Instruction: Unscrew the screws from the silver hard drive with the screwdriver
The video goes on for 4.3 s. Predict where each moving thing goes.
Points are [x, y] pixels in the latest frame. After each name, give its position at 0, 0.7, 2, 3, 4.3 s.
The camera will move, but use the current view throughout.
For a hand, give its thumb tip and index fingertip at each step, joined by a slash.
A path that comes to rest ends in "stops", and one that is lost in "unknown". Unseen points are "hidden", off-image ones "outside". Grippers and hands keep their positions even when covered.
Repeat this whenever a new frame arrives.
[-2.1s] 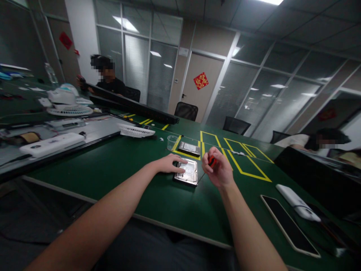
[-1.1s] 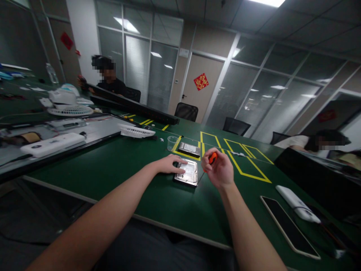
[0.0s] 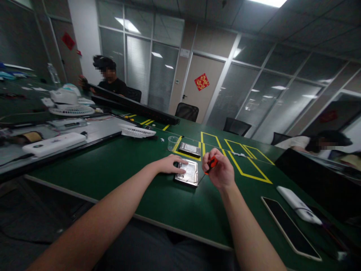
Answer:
silver hard drive: [187, 173] [187, 173] [188, 172] [190, 164] [209, 166]
left hand: [185, 173]/[188, 163] [186, 173]/[188, 163] [185, 173]/[187, 163] [185, 161]/[188, 158] [178, 148]/[182, 148]
right hand: [216, 155]/[215, 159] [212, 154]/[216, 158] [216, 152]/[215, 158] [194, 165]/[197, 162] [208, 180]/[198, 172]

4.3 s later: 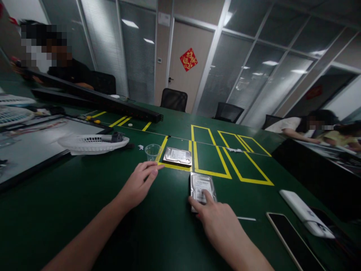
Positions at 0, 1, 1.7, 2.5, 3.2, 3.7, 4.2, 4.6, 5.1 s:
orange-handled screwdriver: hidden [224, 183] hidden hidden [187, 194] stops
silver hard drive: [202, 190] [221, 179] [230, 182] stops
silver hard drive: [178, 157] [178, 157] [175, 159] [179, 199] [177, 206] stops
clear plastic cup: [152, 153] [152, 153] [152, 153] [152, 153] [150, 154] [139, 163] [136, 168] stops
left hand: [157, 170]/[163, 165] [155, 169]/[162, 164] [149, 164]/[154, 164] [155, 165]/[143, 148] [155, 164]/[145, 139] [133, 169]/[145, 154] [129, 168]/[146, 159] [127, 167]/[146, 160] [128, 169]/[143, 157]
right hand: [202, 210]/[189, 196] [216, 184]/[214, 165] [179, 174]/[185, 156] [158, 213]/[183, 193] [173, 189]/[184, 188] [177, 186]/[186, 186] stops

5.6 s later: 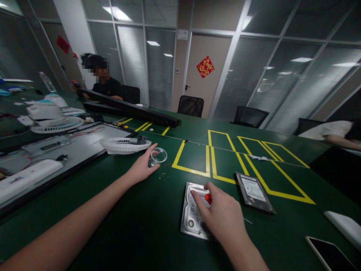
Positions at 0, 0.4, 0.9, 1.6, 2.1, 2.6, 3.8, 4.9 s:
left hand: [159, 165]/[156, 144] [166, 165]/[159, 143] [157, 177]/[159, 169] [160, 175]/[167, 173] [163, 173]/[164, 176] [168, 177]/[169, 179] [164, 176]/[164, 180] [164, 158]/[164, 161]

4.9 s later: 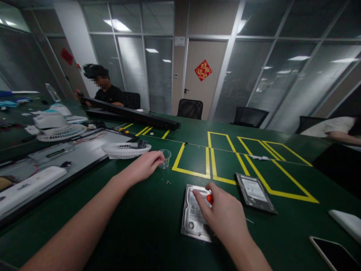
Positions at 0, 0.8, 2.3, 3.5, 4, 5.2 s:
silver hard drive: [198, 213] [198, 213] [198, 213] [198, 213] [199, 213] [201, 223]
left hand: [163, 161]/[163, 163] [163, 173]/[162, 173] [168, 184]/[170, 181] [170, 175]/[169, 178] [169, 174]/[170, 176] [191, 189]/[191, 191]
right hand: [198, 190]/[206, 194] [198, 190]/[206, 194] [199, 190]/[206, 194] [204, 189]/[210, 192] [200, 193]/[207, 189] [200, 207]/[207, 200]

